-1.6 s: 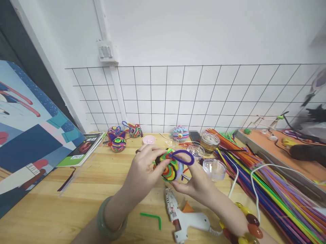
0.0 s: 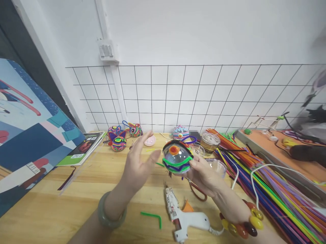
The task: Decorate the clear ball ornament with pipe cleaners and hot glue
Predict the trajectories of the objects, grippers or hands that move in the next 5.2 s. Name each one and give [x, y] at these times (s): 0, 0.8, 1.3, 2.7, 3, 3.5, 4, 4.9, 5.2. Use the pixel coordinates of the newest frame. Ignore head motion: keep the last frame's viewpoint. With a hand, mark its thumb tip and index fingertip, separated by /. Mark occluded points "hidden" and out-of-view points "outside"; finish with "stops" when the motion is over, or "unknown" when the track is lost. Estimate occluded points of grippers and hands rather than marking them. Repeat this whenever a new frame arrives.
ball ornament decorated with colorful pipe cleaners: [177, 158] [176, 156] [186, 145] [191, 144] [181, 154] [178, 158] [177, 160] [173, 155] [174, 157]
dark brown tassel: [170, 174] [176, 169] [179, 166] [180, 167] hidden hidden hidden hidden hidden
left hand: [157, 149]/[152, 131] [170, 160]/[171, 163] [102, 129]/[104, 134] [116, 129]/[116, 134] [153, 141]/[153, 135] [169, 167]/[178, 146] [179, 172]/[181, 150] [180, 167]/[174, 146] [181, 172]/[166, 142]
right hand: [188, 161]/[179, 151] [173, 167]/[179, 149] [195, 146]/[188, 146] [205, 145]/[189, 144] [194, 158]/[183, 147] [188, 164]/[181, 145] [187, 168]/[178, 151] [192, 159]/[191, 166] [191, 159]/[189, 167]

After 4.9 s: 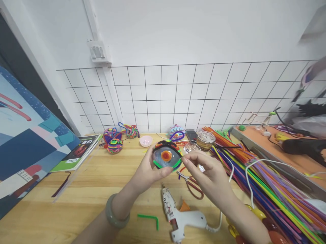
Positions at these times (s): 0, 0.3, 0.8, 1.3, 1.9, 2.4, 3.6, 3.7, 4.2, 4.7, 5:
ball ornament decorated with colorful pipe cleaners: [167, 156] [168, 157] [164, 153] [164, 153] [172, 158] [173, 154] [170, 162] [170, 162] [170, 162] [167, 162] [168, 161]
left hand: [173, 168]/[167, 146] [175, 172]/[160, 143] [172, 164]/[156, 141] [174, 164]/[156, 141] [184, 177]/[163, 146] [162, 153]/[162, 145] [159, 151]/[162, 145] [160, 152]/[162, 145] [161, 153]/[165, 146] [170, 167]/[170, 151] [173, 170]/[170, 149]
right hand: [185, 159]/[184, 167] [185, 159]/[184, 167] [185, 166]/[185, 174] [178, 169]/[181, 151] [174, 168]/[180, 144] [182, 165]/[181, 139] [172, 174]/[174, 147] stops

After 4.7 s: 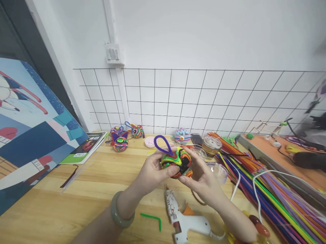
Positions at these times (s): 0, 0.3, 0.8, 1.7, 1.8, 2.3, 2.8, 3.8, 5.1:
ball ornament decorated with colorful pipe cleaners: [176, 163] [176, 162] [176, 162] [175, 162] [176, 161] [181, 156] [181, 158] [192, 148] [195, 148]
dark brown tassel: hidden hidden hidden hidden [164, 174] [169, 169] [172, 165] [177, 158] [175, 163]
left hand: [180, 167]/[179, 153] [182, 171]/[179, 150] [181, 171]/[178, 151] [167, 153]/[168, 157] [166, 152]/[167, 155] [131, 135]/[132, 145] [176, 163]/[179, 161] [121, 133]/[122, 142] [179, 168]/[180, 177]
right hand: [179, 176]/[183, 149] [181, 175]/[182, 149] [181, 171]/[182, 149] [175, 174]/[181, 151] [177, 171]/[182, 149] [183, 164]/[190, 145] [178, 168]/[185, 148] [195, 152]/[199, 140] [210, 145]/[203, 146]

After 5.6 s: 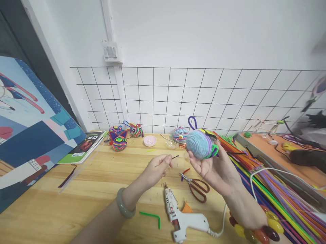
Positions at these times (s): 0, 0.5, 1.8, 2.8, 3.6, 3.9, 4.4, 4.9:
ball ornament decorated with colorful pipe cleaners: [201, 144] [204, 146] [193, 155] [194, 154] [190, 156] [189, 157] [189, 157] [186, 163]
dark brown tassel: [171, 159] [153, 163] [167, 167] [162, 173] [164, 174] [164, 174] [163, 169] [163, 163]
left hand: [172, 156]/[172, 167] [156, 143]/[156, 148] [182, 166]/[180, 165] [174, 157]/[168, 145] [178, 166]/[182, 172] [177, 167]/[179, 174] [175, 167]/[178, 174] [184, 176]/[171, 146]
right hand: [211, 141]/[198, 139] [204, 149]/[193, 146] [194, 151]/[186, 159] [192, 155]/[187, 159] [195, 150]/[186, 158] [196, 148]/[184, 159] [195, 149]/[183, 158] [187, 156]/[183, 171]

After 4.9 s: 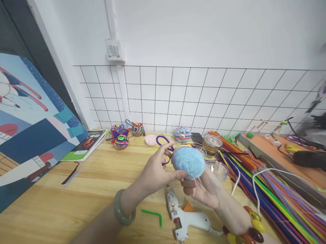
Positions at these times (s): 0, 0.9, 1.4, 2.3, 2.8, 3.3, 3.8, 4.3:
ball ornament decorated with colorful pipe cleaners: [188, 162] [150, 135] [156, 139] [176, 160] [194, 177] [198, 172] [199, 172] [196, 177]
white hot glue gun: [181, 218] [181, 218] [178, 214] [220, 174] [219, 171] [224, 167] [225, 169] [224, 173]
dark brown tassel: [166, 162] hidden hidden hidden hidden hidden hidden [174, 200]
left hand: [187, 175]/[174, 145] [153, 136]/[146, 128] [161, 145]/[149, 130] [183, 168]/[174, 150] [204, 195]/[191, 163] [182, 163]/[183, 168] [200, 183]/[193, 180] [199, 175]/[193, 171]
right hand: [189, 155]/[186, 170] [187, 191]/[186, 191] [194, 221]/[181, 210] [205, 187]/[204, 189] [203, 181]/[201, 169] [207, 172]/[211, 175] [205, 174]/[208, 177] [205, 181]/[204, 173]

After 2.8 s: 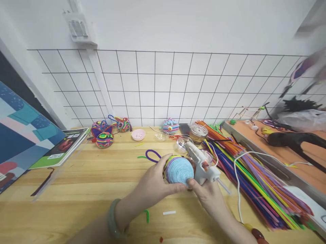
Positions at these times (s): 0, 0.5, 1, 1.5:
ball ornament decorated with colorful pipe cleaners: [179, 171] [184, 164] [183, 165] [180, 171]
white hot glue gun: [201, 165] [206, 160] [207, 162] [206, 167]
left hand: [188, 189]/[176, 157] [165, 159]/[168, 164] [183, 178]/[177, 175] [182, 170]/[179, 165]
right hand: [187, 175]/[186, 161] [192, 164]/[196, 166] [189, 167]/[193, 168] [189, 174]/[189, 165]

